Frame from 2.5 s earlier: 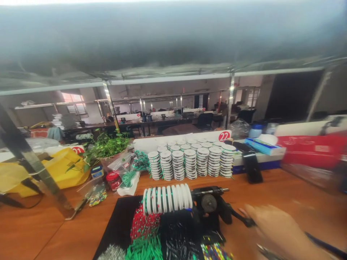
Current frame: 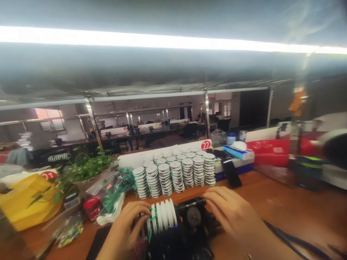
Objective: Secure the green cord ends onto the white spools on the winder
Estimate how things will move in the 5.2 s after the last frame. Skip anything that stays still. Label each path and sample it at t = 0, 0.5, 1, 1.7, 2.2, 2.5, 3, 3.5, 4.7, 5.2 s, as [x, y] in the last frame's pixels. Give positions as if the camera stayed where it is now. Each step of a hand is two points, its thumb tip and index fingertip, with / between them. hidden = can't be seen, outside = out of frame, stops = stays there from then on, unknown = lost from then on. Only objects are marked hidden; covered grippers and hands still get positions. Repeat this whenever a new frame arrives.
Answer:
left hand: [148, 215]/[151, 218] [143, 219]/[150, 212] [143, 212]/[149, 215] [140, 213]/[147, 217] [142, 214]/[147, 225] [141, 213]/[144, 222] [144, 216]/[148, 223] [147, 219]/[148, 225] [148, 217]/[149, 221] [141, 211]/[147, 220]
right hand: [210, 203]/[202, 201] [162, 216]/[154, 207] [149, 237]/[151, 240] outside outside [158, 232]/[157, 238] outside [164, 255]/outside outside unknown

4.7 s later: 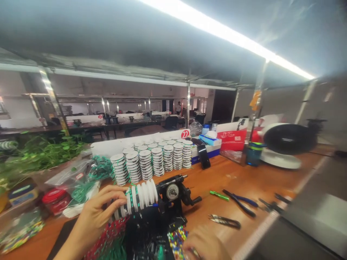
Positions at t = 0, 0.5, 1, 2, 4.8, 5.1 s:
row of white spools: [136, 199] [133, 200] [132, 202] [130, 205] [140, 201] [139, 200]
left hand: [126, 198]/[126, 202] [118, 192]/[125, 201] [118, 188]/[124, 199] [118, 182]/[122, 199] unknown

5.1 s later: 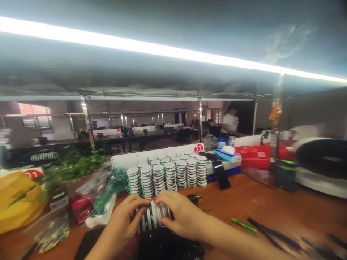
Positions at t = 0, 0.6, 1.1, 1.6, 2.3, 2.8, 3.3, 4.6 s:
row of white spools: [155, 216] [158, 213] [155, 215] [150, 212] [151, 214] [152, 212] [150, 215] [146, 216]
left hand: [144, 207]/[152, 205] [151, 206]/[154, 203] [148, 205]/[153, 205] [149, 200]/[152, 202] [151, 205]/[156, 206] [151, 205]/[156, 207] [151, 202]/[155, 207] [151, 194]/[145, 210]
right hand: [161, 218]/[155, 204] [162, 229]/[154, 206] [156, 228]/[154, 211] [152, 231]/[144, 229] outside unknown

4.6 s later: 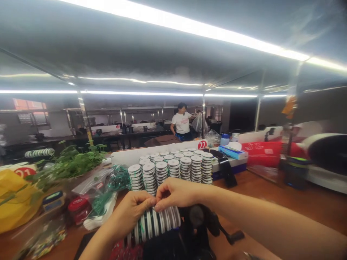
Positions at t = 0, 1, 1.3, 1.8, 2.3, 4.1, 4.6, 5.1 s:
left hand: [159, 197]/[151, 214] [159, 195]/[150, 213] [156, 192]/[150, 210] [158, 193]/[150, 212] [157, 196]/[150, 214] [141, 199]/[153, 208] [142, 196]/[155, 207] [143, 194]/[155, 208]
right hand: [155, 214]/[160, 209] [156, 218]/[161, 211] [157, 218]/[163, 213] [157, 223]/[163, 218] [162, 221]/[161, 212] unknown

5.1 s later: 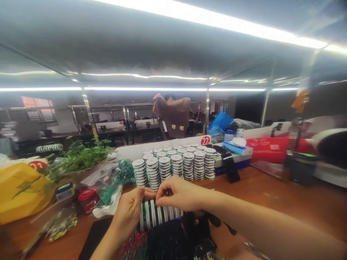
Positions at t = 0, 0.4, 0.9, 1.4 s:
right hand: [157, 206]/[156, 206] [157, 205]/[157, 209] [157, 206]/[161, 213] [156, 214]/[156, 212]

